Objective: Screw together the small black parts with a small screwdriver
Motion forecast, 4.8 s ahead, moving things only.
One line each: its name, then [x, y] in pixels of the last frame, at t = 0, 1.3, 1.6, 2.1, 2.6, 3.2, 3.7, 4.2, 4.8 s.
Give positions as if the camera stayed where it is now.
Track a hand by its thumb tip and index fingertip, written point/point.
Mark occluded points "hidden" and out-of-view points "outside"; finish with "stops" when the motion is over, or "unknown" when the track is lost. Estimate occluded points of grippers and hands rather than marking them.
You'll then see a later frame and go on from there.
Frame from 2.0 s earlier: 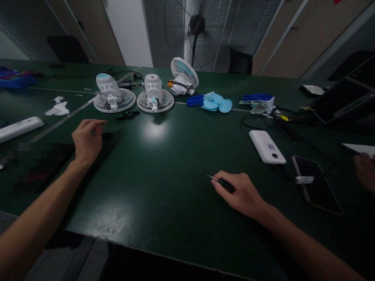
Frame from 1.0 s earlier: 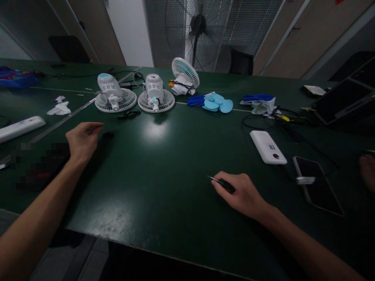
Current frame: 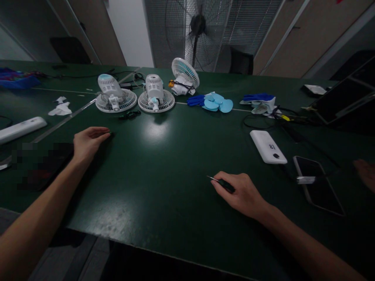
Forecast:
small black screwdriver: [224, 184] [223, 184] [222, 183] [223, 191] [220, 192] [221, 186] stops
small black plastic housing: [109, 136] [120, 138] [194, 181] [189, 183] [188, 185] [191, 182] [175, 167] [114, 134] [116, 135]
tiny green circuit board: hidden hidden hidden [200, 186] [199, 186] [199, 203] hidden hidden hidden
left hand: [112, 136]/[108, 130] [123, 138]/[121, 135] [194, 186]/[199, 188] [196, 192]/[200, 182] [196, 190]/[198, 186] [195, 188]/[198, 179] [179, 171]/[179, 165] [120, 136]/[119, 132] [119, 136]/[119, 135]
right hand: [214, 185]/[212, 185] [213, 184]/[211, 185] [213, 184]/[212, 185] [216, 191]/[218, 195] [214, 190]/[213, 191] [214, 185]/[212, 187] stops

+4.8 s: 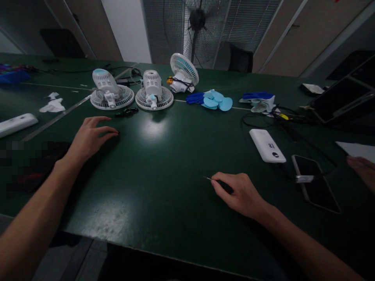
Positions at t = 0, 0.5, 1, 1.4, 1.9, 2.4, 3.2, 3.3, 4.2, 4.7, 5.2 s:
small black screwdriver: [221, 184] [221, 184] [221, 184] [221, 184] [221, 184] [220, 184] [221, 196] [221, 196] [219, 196] [218, 189] [220, 186]
small black plastic housing: [112, 133] [114, 131] [114, 130] [114, 130] [114, 130] [147, 146] [189, 189] [189, 189] [189, 189] [189, 189] [164, 152]
left hand: [116, 134]/[116, 133] [114, 136]/[114, 135] [108, 129]/[108, 125] [113, 131]/[114, 128] [115, 132]/[114, 128] [149, 148]/[151, 145] [198, 195]/[202, 190] [198, 195]/[202, 190] [197, 196]/[201, 191] [198, 197]/[200, 191] [166, 154]/[168, 151]
right hand: [213, 184]/[211, 186] [213, 184]/[210, 186] [213, 185]/[210, 186] [213, 185]/[210, 186] [213, 185]/[211, 187] [213, 185]/[211, 187] [215, 195]/[219, 200] [214, 195]/[217, 200] [213, 196]/[215, 201] [210, 188]/[208, 191] [212, 186]/[211, 189]

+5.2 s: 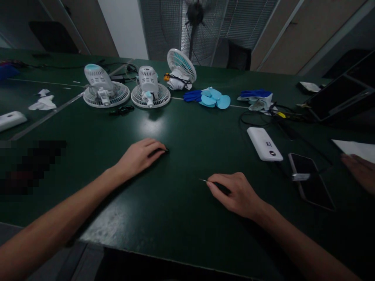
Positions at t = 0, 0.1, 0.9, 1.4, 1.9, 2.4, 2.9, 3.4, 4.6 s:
small black screwdriver: [218, 186] [219, 186] [218, 187] [218, 187] [218, 187] [218, 190] [220, 188] [226, 179] [231, 168]
small black plastic housing: [161, 151] [139, 139] [91, 126] [92, 126] [93, 127] [187, 184] [187, 183] [191, 182] [124, 127]
left hand: [163, 154]/[165, 151] [140, 141]/[141, 137] [97, 127]/[93, 123] [95, 127]/[91, 123] [98, 128]/[97, 123] [191, 187]/[197, 181] [190, 188]/[198, 177] outside [133, 150]/[136, 134]
right hand: [210, 186]/[208, 188] [210, 186]/[208, 189] [209, 187]/[208, 190] [209, 186]/[208, 189] [209, 187]/[207, 189] [210, 190]/[210, 193] [212, 187]/[212, 190] [216, 178]/[215, 181] [223, 167]/[221, 169]

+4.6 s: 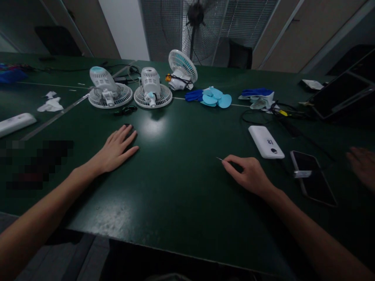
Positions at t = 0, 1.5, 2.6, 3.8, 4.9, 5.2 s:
small black screwdriver: [233, 165] [232, 165] [232, 166] [232, 166] [224, 187] [224, 188]
small black plastic housing: [128, 126] [124, 122] [125, 122] [120, 123] [192, 181] [192, 180]
left hand: [137, 149]/[139, 133] [120, 121]/[120, 119] [123, 124]/[127, 120] [122, 123]/[121, 120] [201, 186]/[203, 181] [201, 186]/[203, 181]
right hand: [224, 164]/[223, 166] [224, 166]/[222, 167] [224, 166]/[221, 167] [224, 167]/[222, 167] [219, 187]/[219, 191] [219, 187]/[218, 190]

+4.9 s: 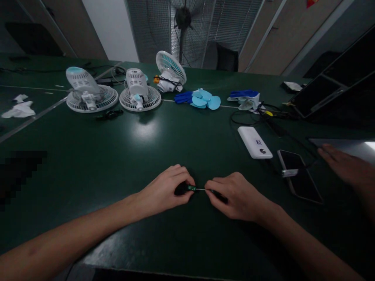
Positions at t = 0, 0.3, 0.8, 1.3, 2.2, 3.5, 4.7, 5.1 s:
small black screwdriver: [215, 194] [215, 194] [215, 194] [213, 193] [218, 183] [218, 178] stops
small black plastic housing: [183, 188] [183, 188] [182, 188] [183, 189] [181, 181] [149, 148] [90, 131] [91, 132]
tiny green circuit board: [192, 188] [191, 188] [191, 188] [194, 189] [201, 202] hidden [84, 125] [92, 128]
left hand: [192, 194]/[194, 188] [192, 194]/[194, 188] [191, 195]/[193, 189] [191, 194]/[193, 189] [185, 183]/[188, 178] [152, 157]/[157, 153] [84, 129]/[80, 125] [88, 133]/[90, 128]
right hand: [210, 194]/[211, 198] [210, 194]/[209, 197] [209, 193]/[209, 196] [205, 193]/[203, 197] [211, 184]/[210, 187] [211, 179]/[208, 180] stops

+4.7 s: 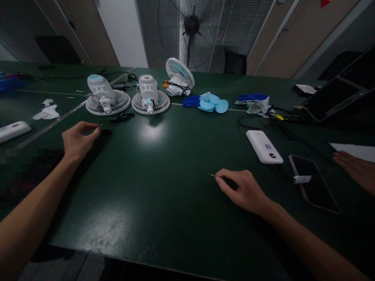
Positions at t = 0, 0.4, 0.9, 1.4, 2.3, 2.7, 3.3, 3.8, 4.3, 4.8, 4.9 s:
small black screwdriver: [227, 180] [226, 180] [226, 180] [225, 179] [225, 181] [225, 180] [225, 181] [226, 193] [223, 195] [222, 191] [222, 190]
small black plastic housing: [105, 132] [106, 132] [106, 132] [105, 132] [106, 132] [107, 132] [148, 145] [193, 189] stops
tiny green circuit board: [101, 126] [107, 129] [106, 130] [105, 129] hidden hidden hidden [200, 188] [199, 187] hidden hidden
left hand: [100, 130]/[97, 126] [104, 133]/[105, 129] [103, 133]/[102, 129] [103, 133]/[103, 130] [108, 134]/[108, 129] [106, 133]/[108, 130] [146, 149]/[149, 145] [201, 196]/[203, 189] [198, 191]/[199, 186] stops
right hand: [218, 181]/[215, 182] [218, 181]/[215, 182] [217, 181]/[215, 182] [217, 181]/[214, 181] [217, 181]/[215, 183] [217, 182]/[215, 183] [216, 181]/[213, 182] [218, 193]/[220, 197] [216, 192]/[217, 194] [215, 190]/[212, 192] [215, 190]/[212, 192]

